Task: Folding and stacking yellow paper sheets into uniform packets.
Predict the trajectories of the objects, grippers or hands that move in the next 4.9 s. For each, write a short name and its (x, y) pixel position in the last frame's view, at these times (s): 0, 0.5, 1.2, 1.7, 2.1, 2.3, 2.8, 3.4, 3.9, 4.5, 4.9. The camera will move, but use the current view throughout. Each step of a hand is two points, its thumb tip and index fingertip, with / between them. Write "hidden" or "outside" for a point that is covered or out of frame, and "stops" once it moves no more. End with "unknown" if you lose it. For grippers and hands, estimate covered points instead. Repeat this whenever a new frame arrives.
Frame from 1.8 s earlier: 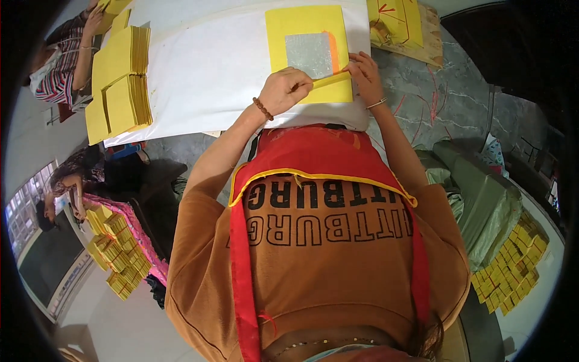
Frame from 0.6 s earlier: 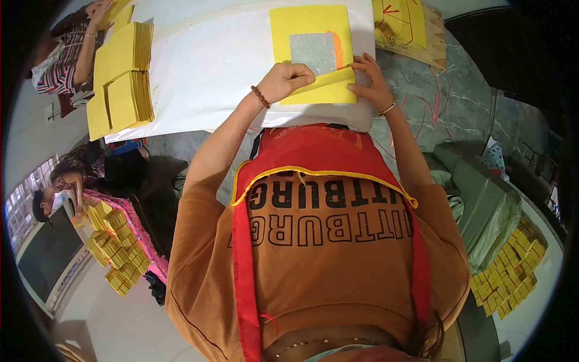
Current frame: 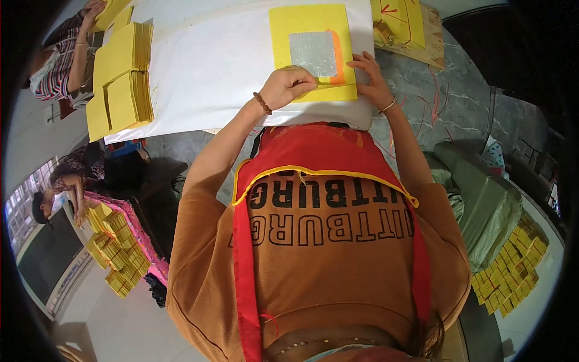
left hand: (313, 87)/(312, 85) (316, 95)/(334, 81) (314, 107)/(333, 83) (314, 99)/(330, 84) (311, 85)/(316, 75) (305, 94)/(309, 69) (280, 81)/(297, 70) (282, 67)/(278, 72) (284, 55)/(275, 63) (279, 52)/(271, 51) (328, 75)/(327, 49)
right hand: (354, 86)/(350, 64) (349, 77)/(350, 64) (349, 75)/(350, 64) (350, 75)/(350, 63) (344, 77)/(349, 64) (348, 78)/(350, 64) (352, 71)/(351, 54) (338, 77)/(338, 71) (340, 65)/(347, 53) (337, 68)/(341, 55) (336, 68)/(341, 55)

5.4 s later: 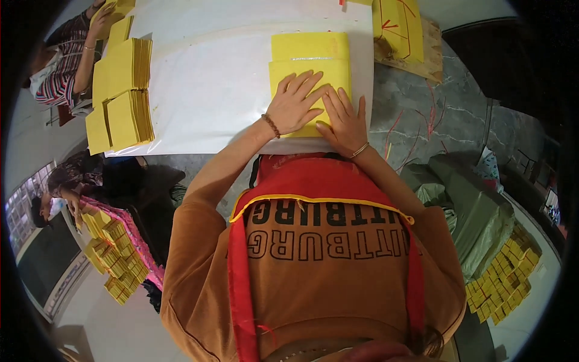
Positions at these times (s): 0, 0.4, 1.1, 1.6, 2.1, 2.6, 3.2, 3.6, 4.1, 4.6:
yellow paper packet with silver foil: (310, 85) (310, 86) (280, 74) (226, 74) stops
left hand: (321, 111)/(328, 86) (316, 112)/(326, 91) (286, 81)/(296, 61) (239, 87)/(238, 70) (270, 89)/(267, 70) (287, 98)/(280, 78) (305, 131)/(312, 117) (314, 136)/(314, 103) stops
right hand: (319, 125)/(326, 97) (325, 118)/(328, 94) (367, 82)/(365, 69) (355, 90)/(356, 77) (357, 99)/(364, 85) (351, 105)/(353, 90) (350, 101)/(343, 90) (358, 91)/(350, 70) (357, 111)/(344, 100) (352, 119)/(342, 111)

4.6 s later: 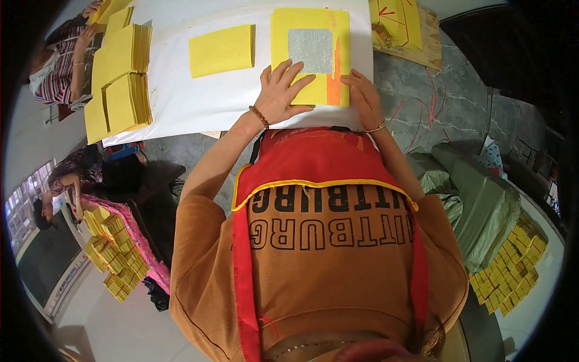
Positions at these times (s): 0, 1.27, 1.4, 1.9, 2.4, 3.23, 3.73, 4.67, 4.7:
left hand: (312, 108)/(313, 76) (305, 79)/(304, 79) (305, 80)/(305, 81) (306, 79)/(306, 80) (279, 81)/(293, 64) (289, 60)/(277, 69) (288, 57)/(278, 48) (320, 85)/(326, 62) (320, 85)/(327, 63)
right hand: (354, 88)/(344, 81) (355, 81)/(348, 76) (355, 81)/(347, 77) (347, 83)/(345, 76) (344, 86)/(347, 74) (342, 75)/(346, 58) (340, 71)/(346, 56) (337, 103)/(335, 80) (339, 103)/(336, 79)

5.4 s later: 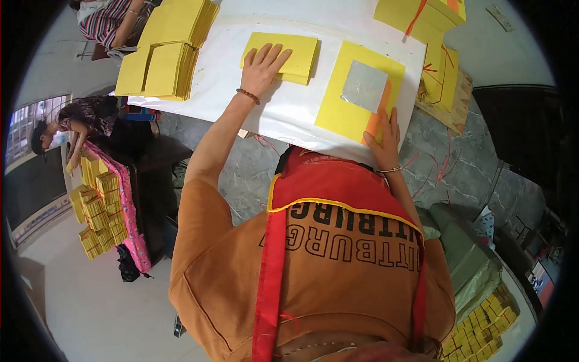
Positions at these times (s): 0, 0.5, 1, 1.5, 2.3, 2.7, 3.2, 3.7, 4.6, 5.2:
yellow paper packet with silver foil: (362, 91) (362, 91) (362, 91) (363, 90) (363, 89) (363, 91) (360, 104) (360, 100) stops
left hand: (274, 67)/(288, 50) (270, 76)/(289, 55) (346, 137)/(358, 120) (349, 126)/(346, 122) (347, 120)/(346, 120) (344, 127)/(348, 119) (322, 109)/(339, 106) (334, 98)/(321, 101) (363, 123)/(372, 100) (357, 120)/(371, 104)
right hand: (365, 135)/(385, 111) (375, 128)/(394, 110) (377, 125)/(378, 118) (382, 122)/(379, 118) (386, 120)/(379, 117) (377, 130)/(381, 123) (384, 131)/(382, 119) (380, 119)/(390, 105) (379, 120)/(388, 107) (397, 130)/(398, 115)

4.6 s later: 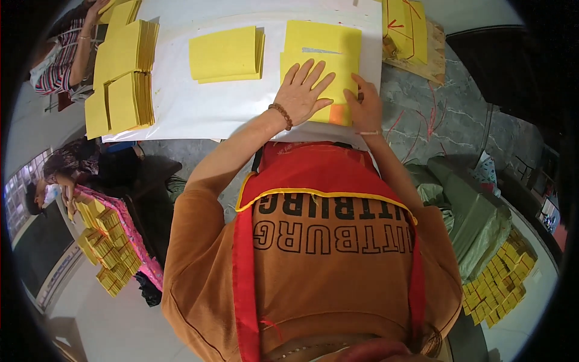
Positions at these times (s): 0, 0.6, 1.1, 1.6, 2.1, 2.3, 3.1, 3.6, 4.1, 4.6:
yellow paper packet with silver foil: (319, 78) (320, 76) (223, 49) (233, 52) (225, 48) stops
yellow paper packet with silver foil: hidden hidden (320, 72) (320, 72) (320, 72) (320, 72) (322, 69) (321, 69) (321, 90) (319, 79)
left hand: (330, 101)/(333, 74) (323, 99)/(333, 79) (221, 60)/(230, 43) (228, 75)/(238, 52) (283, 96)/(294, 70) (308, 121)/(318, 102) (308, 96)/(306, 96) (295, 108)/(303, 78) (291, 109)/(293, 100) (290, 80)/(279, 85)
right hand: (346, 94)/(353, 77) (368, 100)/(366, 84) (362, 95)/(361, 83) (359, 96)/(360, 84) (346, 101)/(346, 87) (346, 100)/(345, 88) (354, 93)/(347, 86) (350, 101)/(346, 91) (350, 117)/(351, 114) (343, 90)/(349, 75)

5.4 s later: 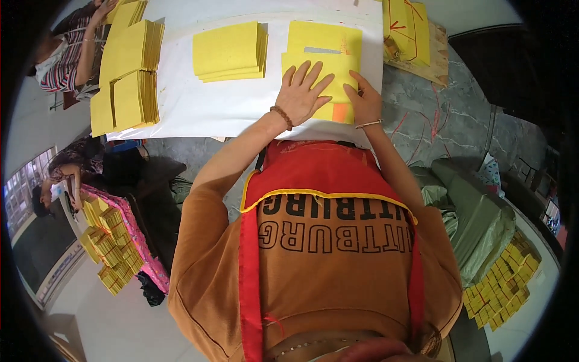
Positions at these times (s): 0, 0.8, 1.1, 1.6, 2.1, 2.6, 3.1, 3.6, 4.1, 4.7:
yellow paper packet with silver foil: (320, 78) (321, 77) (252, 30) (232, 50) (227, 49) stops
yellow paper packet with silver foil: hidden hidden (322, 71) (322, 71) (322, 71) (322, 71) (323, 67) (324, 67) (323, 69) (324, 99)
left hand: (328, 98)/(332, 76) (322, 95)/(334, 75) (238, 48)/(258, 27) (231, 72)/(239, 48) (230, 70)/(238, 43) (307, 112)/(315, 99) (308, 99)/(307, 95) (308, 97)/(307, 97) (308, 104)/(309, 91) (287, 118)/(302, 113)
right hand: (345, 86)/(350, 74) (383, 89)/(372, 77) (387, 89)/(375, 78) (379, 89)/(370, 81) (353, 98)/(351, 87) (353, 95)/(350, 87) (357, 91)/(351, 85) (361, 89)/(352, 86) (353, 101)/(351, 94) (349, 131)/(347, 119)

